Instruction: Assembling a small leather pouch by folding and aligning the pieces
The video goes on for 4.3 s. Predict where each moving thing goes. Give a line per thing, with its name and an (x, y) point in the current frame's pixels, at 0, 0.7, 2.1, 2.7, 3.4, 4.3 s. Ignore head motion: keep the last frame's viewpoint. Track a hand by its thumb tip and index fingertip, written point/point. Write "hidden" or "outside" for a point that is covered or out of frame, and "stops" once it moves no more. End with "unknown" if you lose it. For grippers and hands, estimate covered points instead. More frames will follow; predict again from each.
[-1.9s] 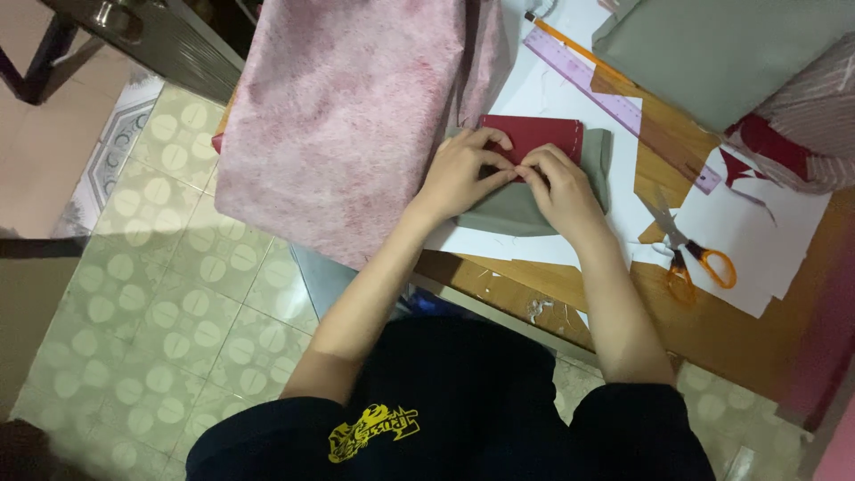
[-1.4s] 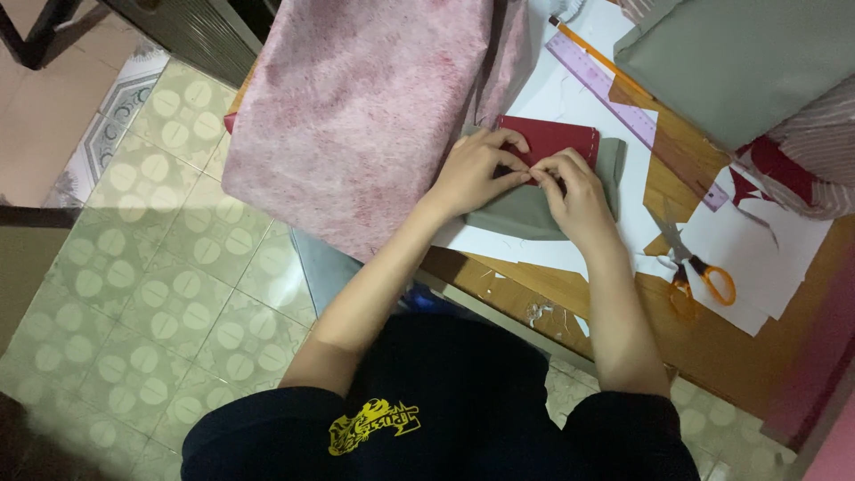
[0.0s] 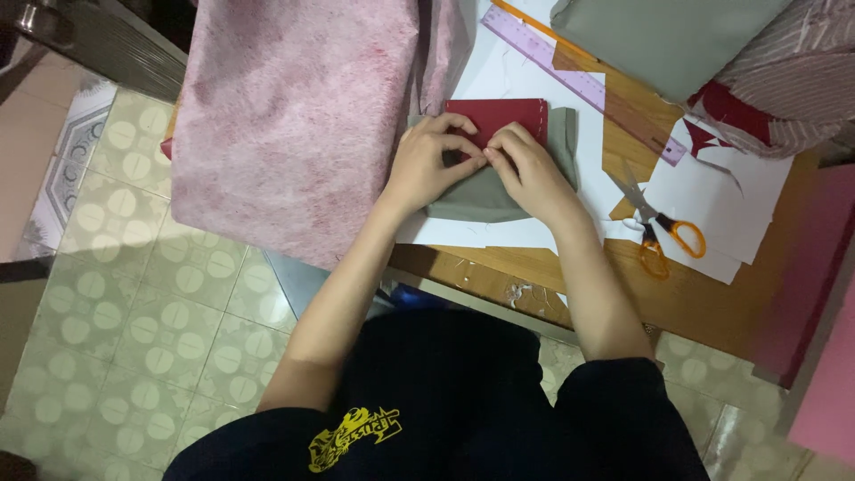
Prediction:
left hand: (483, 162)/(481, 157) (476, 152)/(478, 145) (467, 166)/(466, 161) (474, 167)/(473, 160) (481, 160)/(472, 156) (480, 145)/(475, 148)

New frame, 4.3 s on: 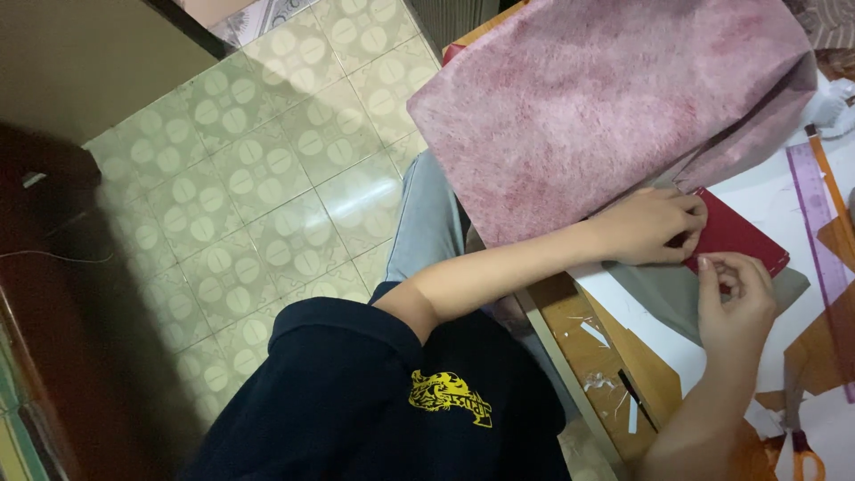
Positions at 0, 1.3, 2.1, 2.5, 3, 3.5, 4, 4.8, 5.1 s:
left hand: (694, 247)/(683, 246) (681, 249)/(674, 252) (685, 246)/(678, 250) (685, 248)/(675, 250) (682, 251)/(677, 250) (682, 250)/(678, 249) (686, 252)/(679, 244) (705, 254)/(707, 245) (712, 258)/(714, 248)
right hand: (708, 262)/(708, 259) (710, 256)/(703, 256) (703, 255)/(696, 256) (700, 255)/(695, 257) (696, 257)/(694, 259) (699, 256)/(695, 258) (691, 256)/(697, 253) (698, 259)/(704, 257) (699, 266)/(707, 265)

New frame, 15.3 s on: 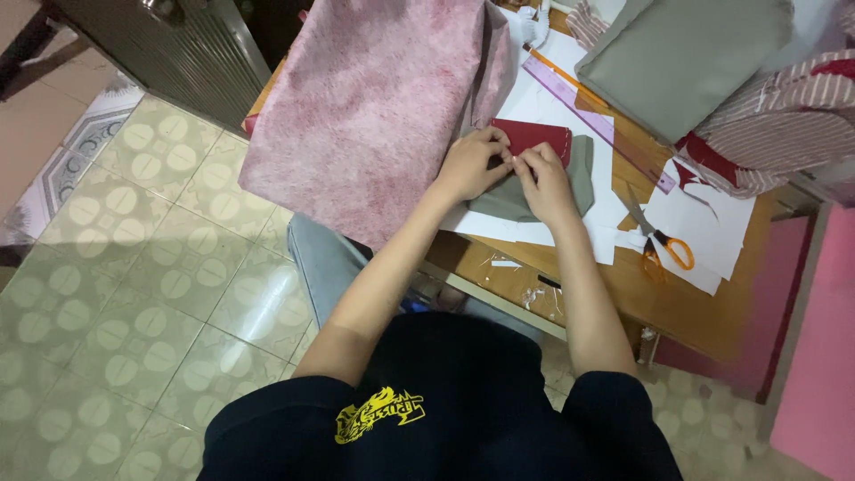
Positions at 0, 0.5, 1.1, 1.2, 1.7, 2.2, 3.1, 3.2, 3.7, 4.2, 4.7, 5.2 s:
right hand: (516, 158)/(517, 168) (521, 152)/(525, 160) (519, 162)/(518, 166) (518, 161)/(518, 167) (517, 166)/(516, 167) (519, 167)/(519, 162) (524, 162)/(522, 157) (525, 159)/(524, 155) (529, 156)/(528, 154) (522, 153)/(525, 165) stops

